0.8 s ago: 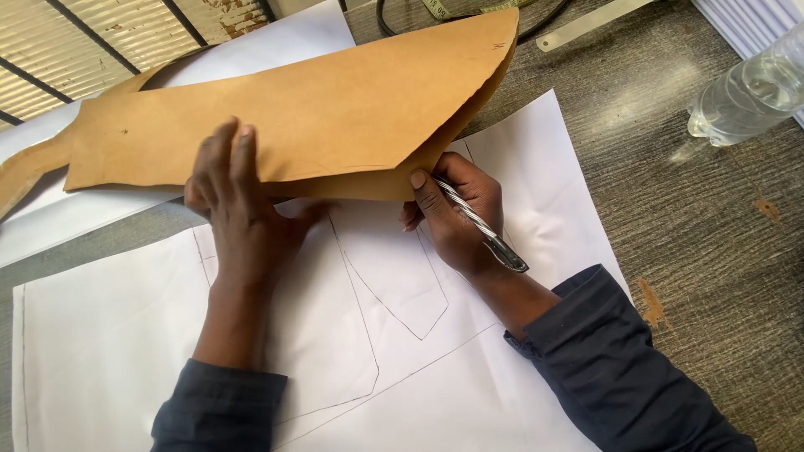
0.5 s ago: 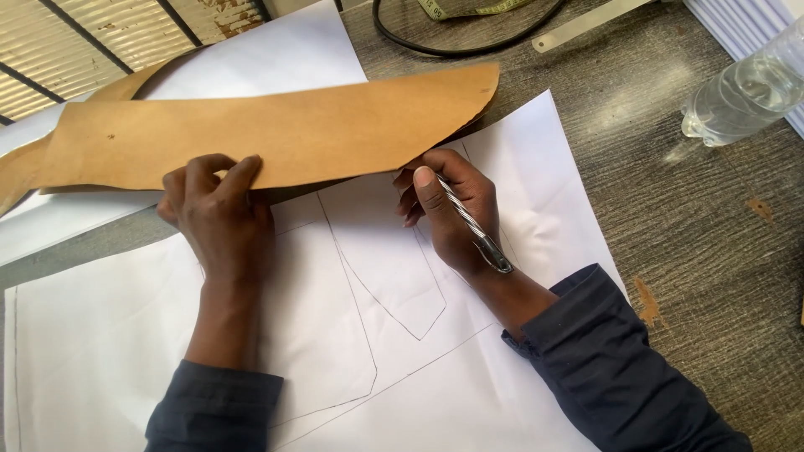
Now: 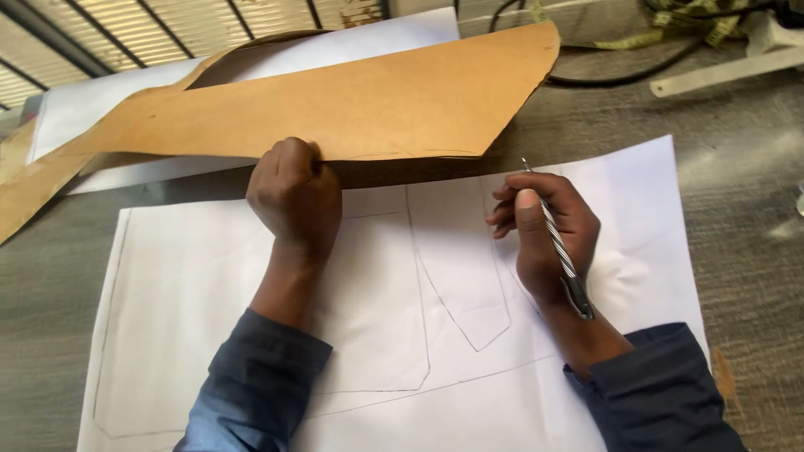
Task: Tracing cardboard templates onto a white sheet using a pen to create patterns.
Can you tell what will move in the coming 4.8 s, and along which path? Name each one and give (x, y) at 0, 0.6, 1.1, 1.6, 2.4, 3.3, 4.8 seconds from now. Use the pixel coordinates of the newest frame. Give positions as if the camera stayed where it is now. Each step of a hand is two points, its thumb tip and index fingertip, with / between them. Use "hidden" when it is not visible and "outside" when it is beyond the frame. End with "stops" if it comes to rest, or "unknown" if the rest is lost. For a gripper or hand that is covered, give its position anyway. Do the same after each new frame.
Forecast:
folded brown cardboard template: (329, 107) (198, 39) (256, 75) stops
black and white striped pen: (560, 249) (553, 249) (551, 248) (526, 235) (515, 232) (512, 230) (651, 121)
left hand: (297, 152)/(311, 169) (233, 119)/(210, 96) (293, 152)/(280, 133) (360, 175)/(352, 176) (360, 169)/(352, 177) (355, 170)/(349, 177) (341, 173)/(341, 188)
right hand: (528, 191)/(509, 185) (516, 194)/(500, 193) (517, 196)/(498, 192) (494, 196)/(486, 191) (491, 199)/(490, 182) (488, 198)/(486, 182) (650, 120)/(683, 84)

